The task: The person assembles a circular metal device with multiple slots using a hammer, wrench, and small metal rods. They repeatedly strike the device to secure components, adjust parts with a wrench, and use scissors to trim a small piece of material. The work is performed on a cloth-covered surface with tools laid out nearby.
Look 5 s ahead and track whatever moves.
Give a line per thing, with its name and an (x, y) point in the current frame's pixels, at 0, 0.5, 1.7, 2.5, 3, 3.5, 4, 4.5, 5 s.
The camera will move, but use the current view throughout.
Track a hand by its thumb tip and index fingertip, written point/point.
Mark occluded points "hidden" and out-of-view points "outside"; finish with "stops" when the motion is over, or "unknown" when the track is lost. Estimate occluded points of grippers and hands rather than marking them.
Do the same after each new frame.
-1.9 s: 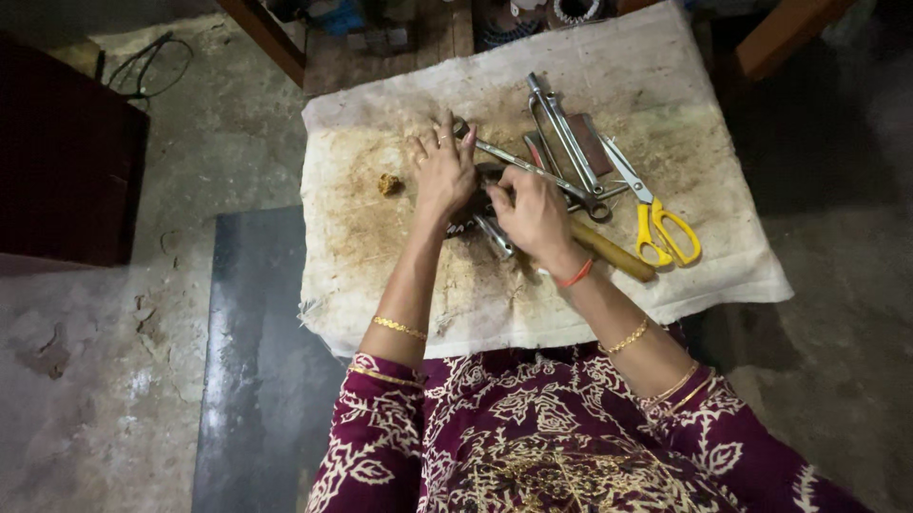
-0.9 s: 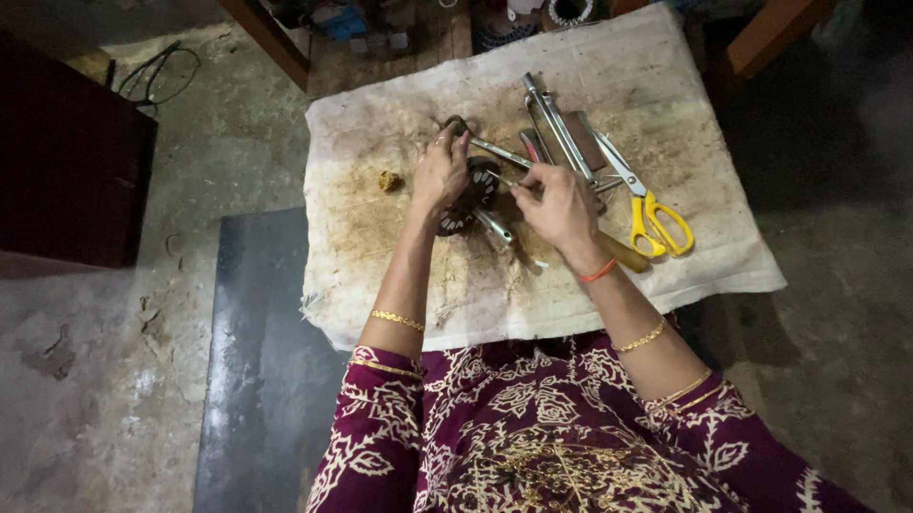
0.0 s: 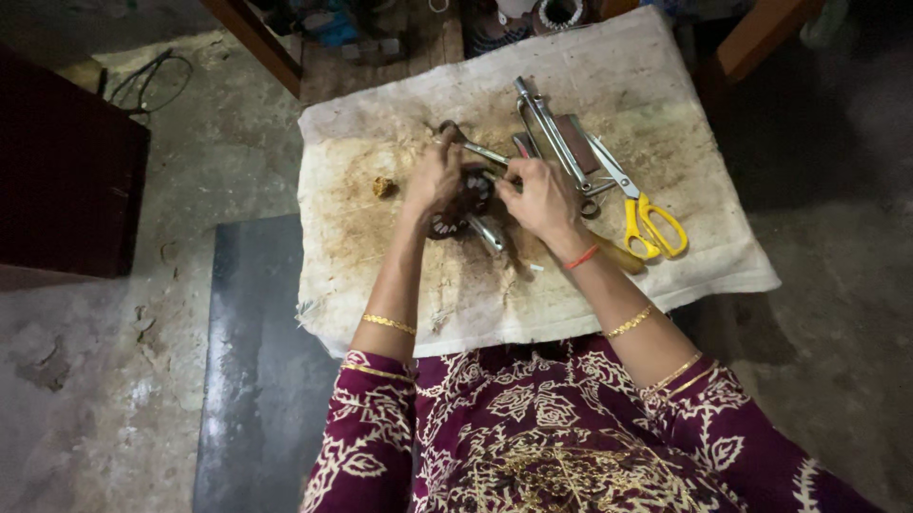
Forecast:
screwdriver with yellowish handle: (511, 184) (546, 175) (519, 189) (529, 200) (576, 176) (530, 222) (518, 216) (513, 207) (555, 194)
left hand: (458, 143)/(454, 129) (457, 142)/(453, 123) (448, 148)/(450, 128) (461, 134)/(458, 135) (472, 136)/(468, 152) (484, 149)/(472, 140) (476, 149)/(470, 142) (477, 159)/(484, 151) (492, 148)/(489, 139)
right hand: (500, 183)/(510, 179) (527, 180)/(542, 176) (506, 188)/(518, 185) (525, 205)/(528, 189) (565, 171)/(574, 169) (520, 216)/(528, 214) (504, 211)/(513, 211) (503, 210)/(506, 194) (545, 198)/(552, 192)

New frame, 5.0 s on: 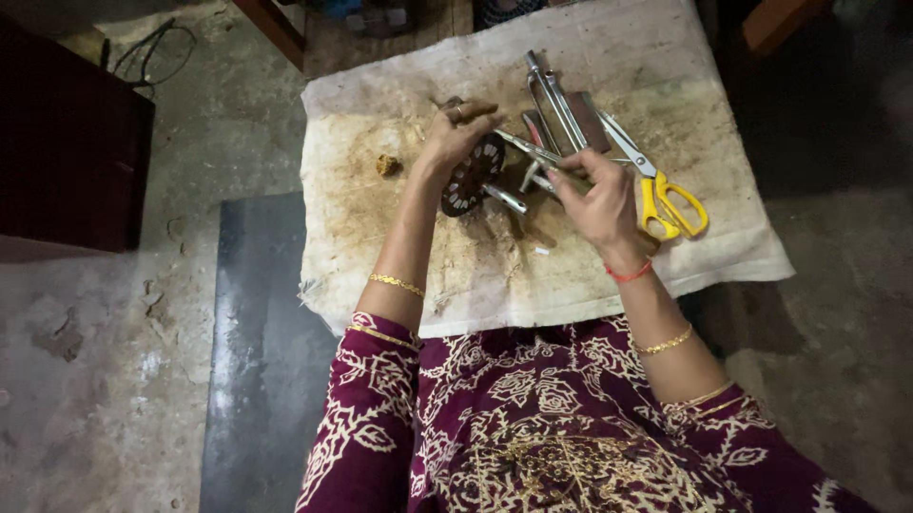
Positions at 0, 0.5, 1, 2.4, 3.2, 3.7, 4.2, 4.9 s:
round slotted metal stator with shaft: (472, 174) (477, 169) (480, 174) (494, 168) (504, 163) stops
screwdriver with yellowish handle: (564, 168) (512, 199) (519, 206) (513, 207) (574, 121) (579, 121) (562, 125) (569, 121)
left hand: (497, 119)/(495, 109) (494, 117)/(500, 104) (502, 117)/(500, 107) (457, 169)/(444, 137) (536, 199)/(505, 150) (533, 195)/(504, 148) stops
right hand: (553, 172)/(560, 166) (500, 198)/(505, 191) (509, 207)/(515, 197) (507, 221)/(518, 209) (529, 142)/(532, 136) (526, 146)/(538, 142) (520, 136)/(533, 137) (519, 139)/(536, 138)

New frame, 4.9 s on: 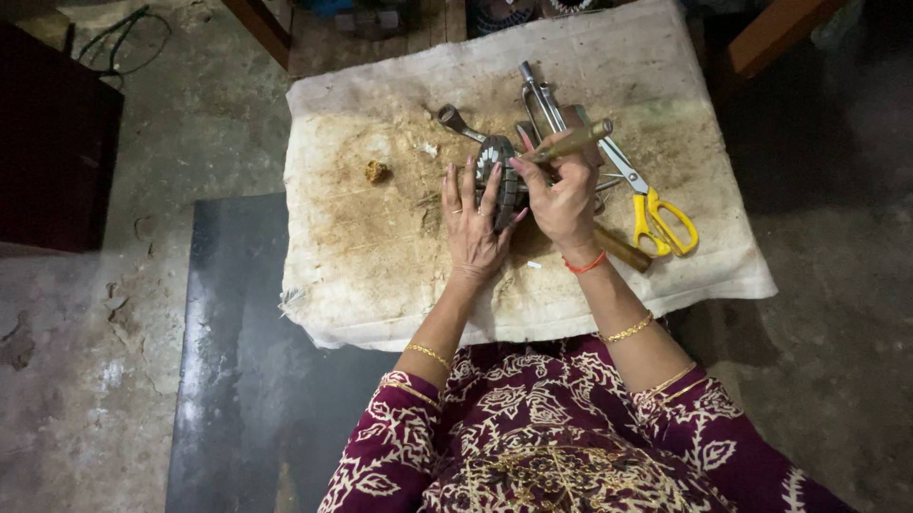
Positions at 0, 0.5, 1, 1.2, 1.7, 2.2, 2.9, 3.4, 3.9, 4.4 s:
round slotted metal stator with shaft: (498, 182) (498, 184) (498, 181) (500, 182) (502, 181) (502, 180) (498, 179) (498, 176) (477, 170) (473, 161)
screwdriver with yellowish handle: (565, 144) (575, 142) (571, 147) (589, 145) (574, 157) (561, 158) (629, 160) (543, 238) (521, 240) (527, 230)
left hand: (523, 211)/(496, 165) (523, 211)/(497, 166) (521, 210)/(495, 164) (522, 213)/(487, 165) (526, 212)/(480, 164) (527, 212)/(486, 163) (525, 209)/(495, 164) (527, 207)/(452, 154) (494, 191)/(448, 150) (476, 186)/(453, 145)
right hand: (515, 160)/(533, 159) (520, 158)/(534, 156) (517, 163)/(534, 164) (529, 155)/(543, 159) (520, 169)/(540, 164) (518, 172)/(537, 161) (565, 169)/(582, 164) (534, 211)/(537, 193) (532, 226)/(528, 189) (545, 212)/(561, 169)

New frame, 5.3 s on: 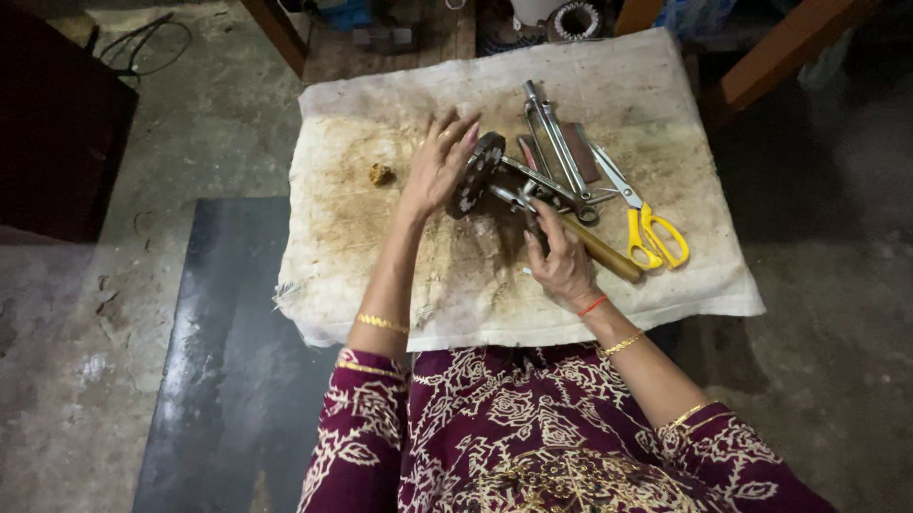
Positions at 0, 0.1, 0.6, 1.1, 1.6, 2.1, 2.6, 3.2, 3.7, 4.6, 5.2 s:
round slotted metal stator with shaft: (476, 175) (475, 181) (469, 188) (472, 187) (472, 191) (473, 191) (471, 194) (469, 191) (477, 185) (470, 189) (471, 194)
screwdriver with yellowish handle: (534, 225) (530, 225) (508, 199) (497, 194) hidden hidden hidden hidden hidden (506, 188) hidden
left hand: (472, 137)/(473, 115) (487, 133)/(494, 120) (484, 142)/(500, 146) (479, 146)/(493, 141) (485, 145)/(503, 145) (482, 146)/(497, 142) stops
right hand: (531, 235)/(537, 199) (528, 236)/(533, 197) (512, 217)/(512, 194) (501, 205)/(502, 190) (501, 194)/(501, 187) (505, 188)/(498, 182) (489, 189)/(501, 194) (487, 184)/(496, 203) (504, 190)/(513, 205) (504, 189)/(512, 184) (498, 184)/(495, 175)

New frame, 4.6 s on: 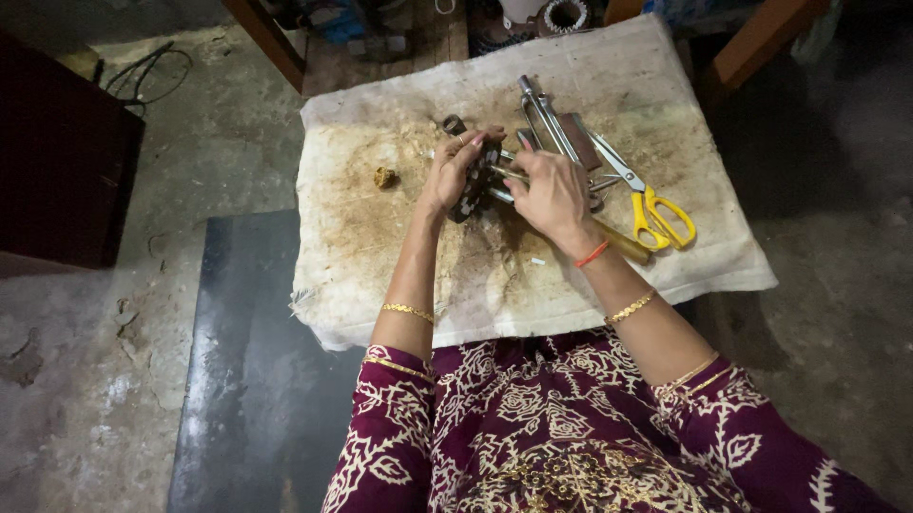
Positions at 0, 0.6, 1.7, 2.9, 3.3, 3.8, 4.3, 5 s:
round slotted metal stator with shaft: (475, 181) (476, 185) (474, 184) (466, 195) stops
screwdriver with yellowish handle: (511, 175) hidden (532, 183) (495, 183) (490, 183) (490, 185) (487, 187) (482, 184)
left hand: (480, 142)/(499, 132) (480, 143)/(498, 135) (463, 154)/(480, 129) (470, 149)/(483, 146) (468, 152)/(483, 148) (449, 148)/(453, 154) (440, 143)/(431, 177) (450, 146)/(442, 172)
right hand: (509, 177)/(517, 171) (503, 173)/(499, 164) (532, 185)/(538, 182) (490, 186)/(497, 175) (496, 189)/(495, 181) (497, 194)/(501, 184) (494, 197)/(499, 185) (483, 191)/(492, 182)

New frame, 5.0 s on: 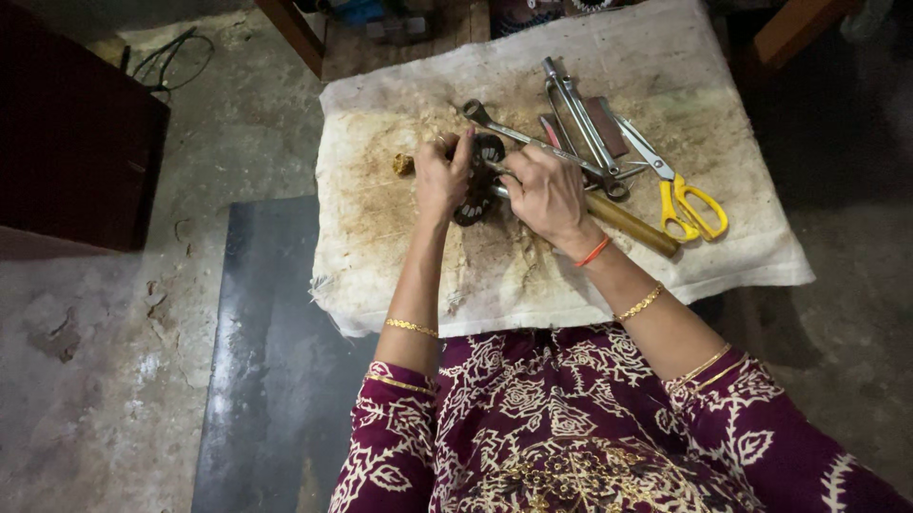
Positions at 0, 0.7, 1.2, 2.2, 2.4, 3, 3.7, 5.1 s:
screwdriver with yellowish handle: (501, 170) hidden hidden (531, 176) (527, 181) hidden hidden hidden
left hand: (468, 129)/(461, 157) (467, 131)/(453, 149) (471, 131)/(457, 163) (472, 143)/(478, 137) (474, 140)/(482, 130) (478, 144)/(483, 134) (473, 144)/(481, 135) (456, 153)/(468, 148)
right hand: (502, 176)/(511, 168) (490, 153)/(501, 147) (489, 170)/(503, 166) (523, 178)/(534, 177) (522, 183)/(534, 179) (499, 167)/(508, 163) (496, 170)/(508, 171) (511, 171)/(506, 149)

